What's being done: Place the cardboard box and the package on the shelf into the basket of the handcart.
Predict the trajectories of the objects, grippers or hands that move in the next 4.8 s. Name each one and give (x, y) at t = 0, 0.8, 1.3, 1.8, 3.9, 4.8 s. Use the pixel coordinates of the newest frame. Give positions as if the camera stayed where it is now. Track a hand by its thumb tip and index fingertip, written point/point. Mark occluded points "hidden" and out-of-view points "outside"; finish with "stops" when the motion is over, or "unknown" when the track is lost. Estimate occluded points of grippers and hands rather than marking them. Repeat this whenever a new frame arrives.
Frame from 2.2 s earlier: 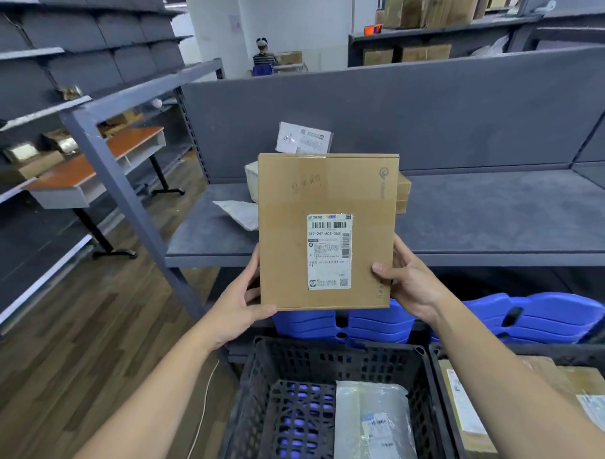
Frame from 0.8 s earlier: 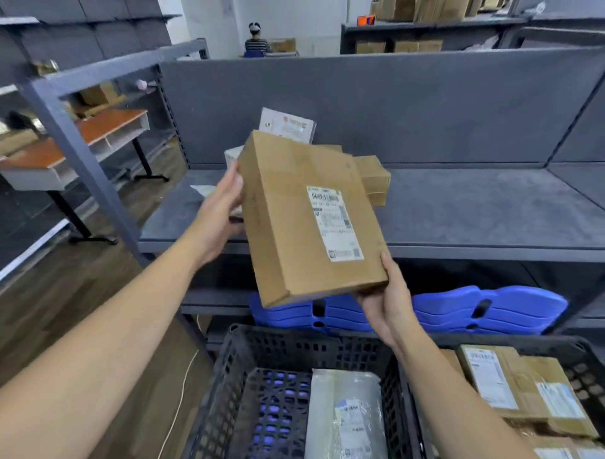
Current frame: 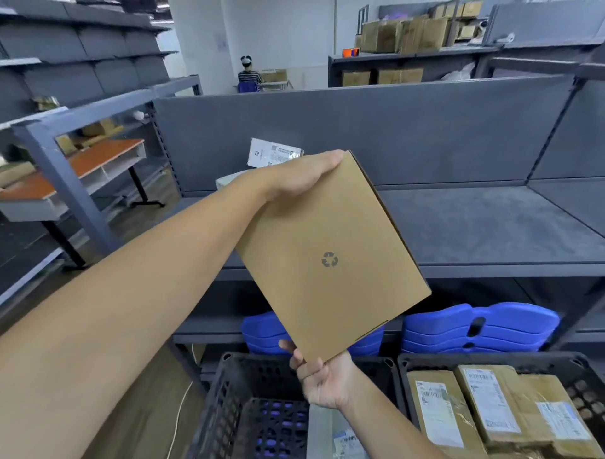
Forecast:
flat brown cardboard box with shipping label: (331, 254) (333, 215) (347, 186) (366, 198) (327, 251) (295, 337)
left hand: (336, 152)/(346, 175) (270, 82)/(299, 126) (229, 174)/(255, 188) (233, 193)/(268, 208) (236, 188)/(262, 189) (248, 285)/(257, 272)

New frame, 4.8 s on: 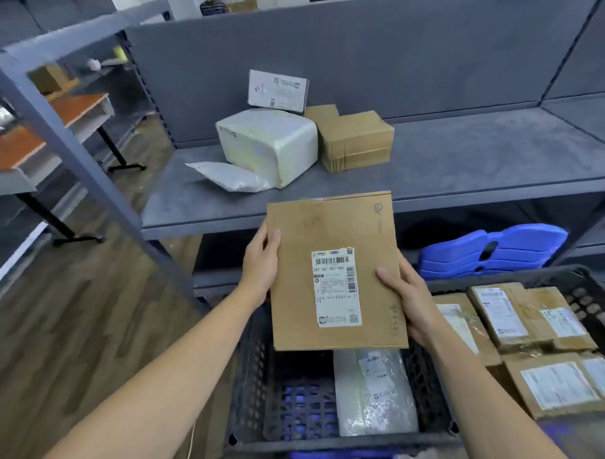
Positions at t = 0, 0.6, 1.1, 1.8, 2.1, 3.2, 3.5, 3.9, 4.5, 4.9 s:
flat brown cardboard box with shipping label: (336, 273) (322, 370) (302, 377) (299, 389) (299, 385) (299, 381) stops
left hand: (277, 228)/(283, 216) (275, 328)/(279, 312) (275, 358)/(280, 324) (262, 391)/(278, 340) (271, 398)/(279, 332) (276, 394)/(284, 328) (278, 394)/(285, 329) (300, 342)/(297, 343) (278, 296)/(270, 265) (283, 245)/(272, 216)
right hand: (375, 271)/(375, 248) (355, 347)/(351, 335) (332, 356)/(334, 343) (327, 395)/(334, 355) (331, 436)/(323, 379) (342, 432)/(319, 394) (336, 432)/(319, 395) (329, 379)/(336, 370) (319, 300)/(330, 267) (315, 241)/(320, 213)

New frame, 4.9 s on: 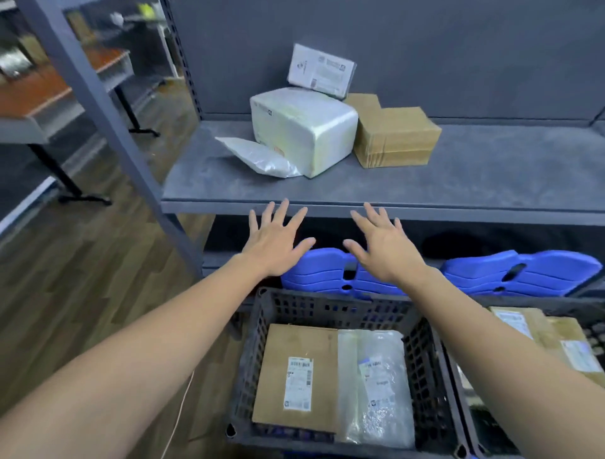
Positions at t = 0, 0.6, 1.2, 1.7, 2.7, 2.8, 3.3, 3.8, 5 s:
white taped foam box: (304, 131) (304, 131) (305, 129) (304, 114) (332, 154) (334, 161) (333, 171) (332, 177) (358, 143)
left hand: (312, 238)/(302, 205) (286, 116)/(279, 110) (281, 104)/(269, 105) (253, 84)/(255, 74) (266, 97)/(296, 115) (264, 102)/(301, 123) (263, 116)/(296, 137) (267, 121)/(287, 145) (335, 171)/(326, 176)
right hand: (347, 238)/(354, 208) (328, 143)/(347, 144) (316, 130)/(346, 121) (354, 108)/(350, 121) (368, 145)/(358, 146) (373, 149)/(362, 152) (397, 144)/(369, 156) (406, 152)/(369, 163) (368, 171)/(372, 150)

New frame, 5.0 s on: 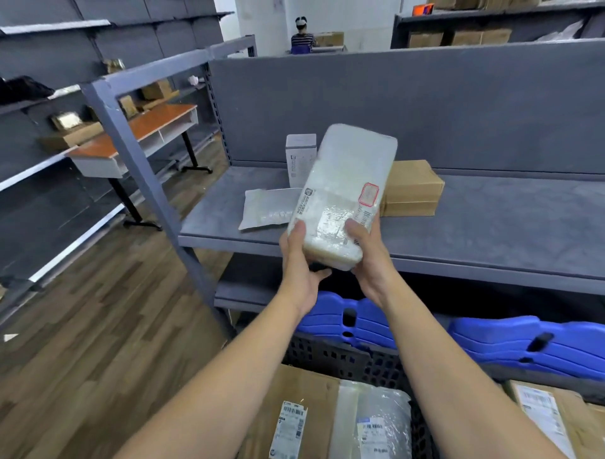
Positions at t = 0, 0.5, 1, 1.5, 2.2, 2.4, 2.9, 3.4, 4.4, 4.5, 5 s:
white taped foam box: (342, 196) (336, 209) (357, 218) (346, 250) (311, 281) (291, 296) (270, 307) (289, 315) (276, 292) (284, 290) (293, 283)
left hand: (306, 222)/(311, 225) (328, 203)/(321, 212) (343, 222)/(321, 222) (287, 228)/(303, 236) (251, 249)/(275, 258) (225, 261)/(253, 273) (201, 270)/(228, 279) (204, 279)/(247, 281) (197, 247)/(240, 252) (184, 242)/(237, 249) (201, 266)/(229, 271)
right hand: (339, 224)/(353, 203) (362, 211)/(361, 209) (387, 221)/(390, 221) (402, 219)/(392, 217) (393, 259)/(356, 261) (373, 277)/(340, 275) (363, 298)/(320, 288) (385, 309)/(343, 303) (312, 338)/(361, 248) (325, 313)/(364, 247) unknown

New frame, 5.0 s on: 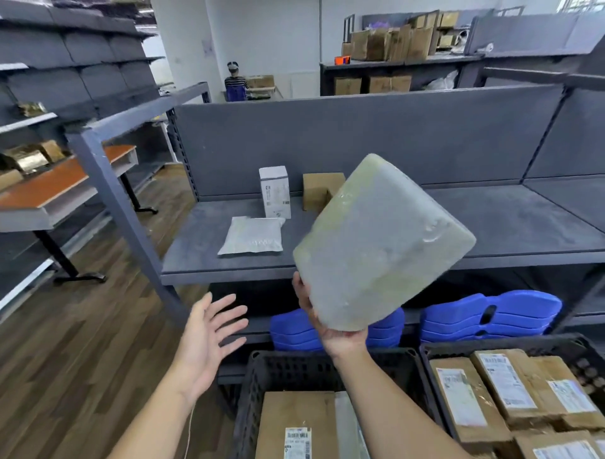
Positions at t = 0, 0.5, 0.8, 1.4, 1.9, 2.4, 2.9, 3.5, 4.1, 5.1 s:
white taped foam box: (304, 294) (310, 287) (314, 284) (324, 294) (312, 354) (310, 388) (300, 389) (297, 391) (298, 388) (298, 393)
left hand: (209, 296)/(235, 297) (211, 300)/(230, 298) (238, 265)/(249, 251) (253, 267)/(263, 267) (279, 337)/(274, 331) (278, 384)/(270, 368) (284, 412)/(267, 373) (263, 411)/(281, 377) (283, 410)/(284, 378) (277, 304)/(271, 276)

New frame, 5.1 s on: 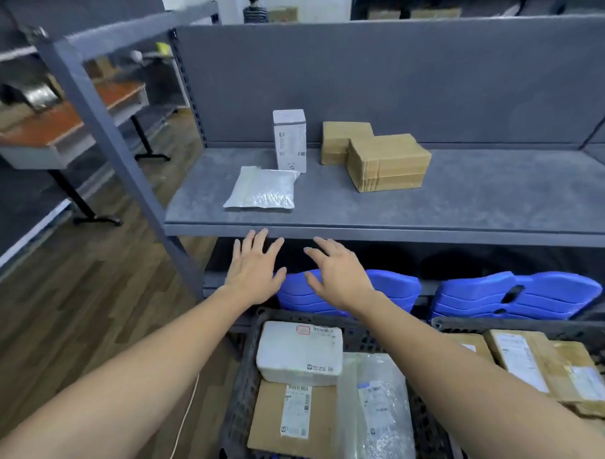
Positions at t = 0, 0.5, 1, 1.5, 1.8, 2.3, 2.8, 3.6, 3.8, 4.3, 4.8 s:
small white plastic mailer pouch: (263, 188) (263, 188) (262, 182) (308, 189) (322, 198) (347, 198) (359, 226) (361, 237) (357, 228) (346, 223) (344, 220)
left hand: (284, 265)/(279, 234) (253, 249)/(252, 220) (257, 249)/(253, 218) (279, 191)/(278, 176) (310, 215)/(306, 196) (324, 214)/(321, 199) (342, 223)/(330, 192) (362, 243)/(350, 220) (356, 237)/(345, 215) (346, 228)/(333, 207) (338, 238)/(330, 216)
right hand: (308, 273)/(308, 248) (262, 209)/(248, 182) (275, 194)/(264, 190) (323, 186)/(316, 182) (344, 180)/(343, 179) (374, 194)/(366, 202) (389, 238)/(384, 228) (384, 229)/(384, 238) (387, 218)/(377, 227) (375, 212)/(367, 216) (370, 208)/(362, 213)

